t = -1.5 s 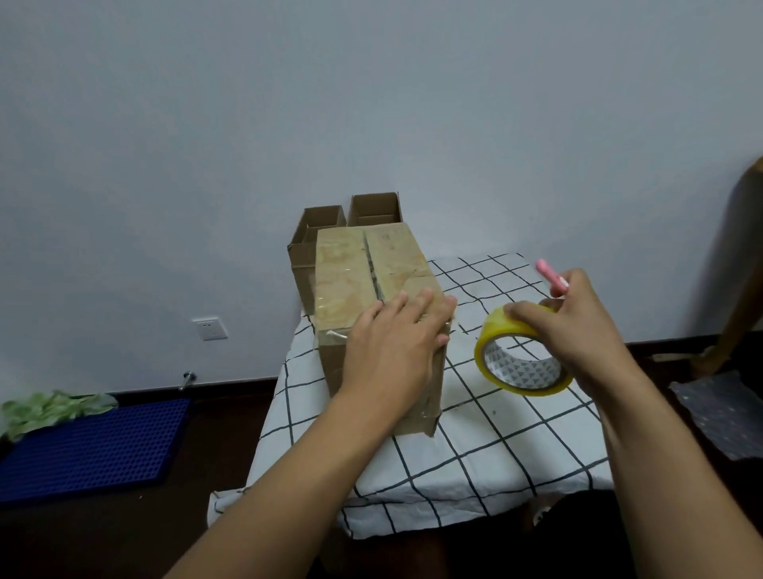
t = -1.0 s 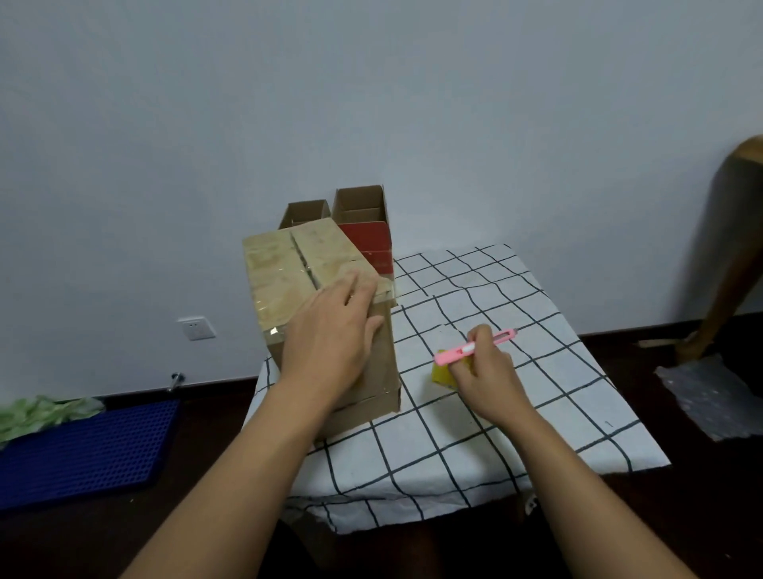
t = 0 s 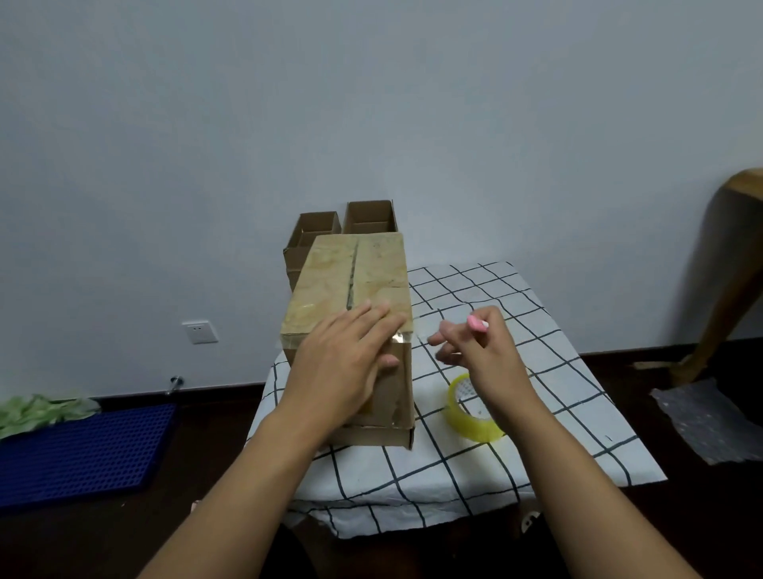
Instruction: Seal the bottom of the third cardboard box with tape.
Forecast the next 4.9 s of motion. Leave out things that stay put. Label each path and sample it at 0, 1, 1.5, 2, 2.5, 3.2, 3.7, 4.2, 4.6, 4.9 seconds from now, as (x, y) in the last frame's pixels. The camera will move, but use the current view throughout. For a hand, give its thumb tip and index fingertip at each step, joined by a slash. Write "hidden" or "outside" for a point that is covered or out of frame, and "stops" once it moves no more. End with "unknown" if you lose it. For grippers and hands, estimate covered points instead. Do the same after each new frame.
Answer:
pink utility knife: (479, 325) (459, 322) (422, 371) (440, 347) (418, 341) (432, 333) (451, 342) (440, 348) stops
left hand: (390, 358)/(390, 315) (360, 359)/(318, 307) (328, 341)/(274, 305) (319, 341)/(294, 311) (332, 331)/(307, 322) (289, 334)/(309, 317) (286, 340)/(287, 333) (313, 347)/(273, 326) (370, 337)/(265, 320) (369, 341)/(277, 317)
right hand: (442, 321)/(464, 329) (429, 323)/(440, 315) (395, 361)/(411, 366) (387, 333)/(424, 324) (358, 346)/(400, 314) (391, 336)/(405, 323) (422, 332)/(436, 339) (407, 333)/(425, 341) (376, 340)/(418, 335) (403, 336)/(421, 342)

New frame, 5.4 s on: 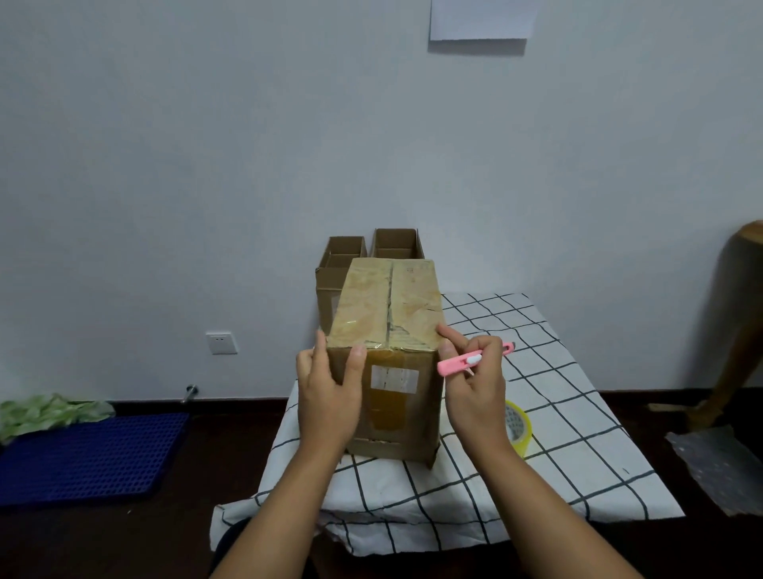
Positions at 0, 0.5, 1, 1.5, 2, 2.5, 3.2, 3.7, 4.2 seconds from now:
large brown cardboard box: (389, 356) (386, 356) (392, 330) (486, 245) (489, 217) (490, 244) (499, 272) (473, 273) (467, 273)
pink utility knife: (476, 357) (467, 325) (469, 319) (584, 261) (589, 288) (574, 291) (554, 312) (524, 307) (509, 315)
left hand: (359, 344)/(323, 326) (368, 311)/(338, 317) (394, 306)/(330, 294) (462, 291)/(410, 230) (414, 264)/(448, 272) (431, 288)/(447, 284) (463, 313)/(456, 290) (449, 314)/(439, 299) (449, 319)/(445, 334)
right hand: (439, 346)/(458, 354) (418, 315)/(452, 319) (421, 325)/(450, 315) (565, 237)/(570, 236) (542, 280)/(559, 288) (528, 288)/(558, 289) (517, 317)/(544, 305) (500, 308)/(514, 305) (493, 313)/(500, 311)

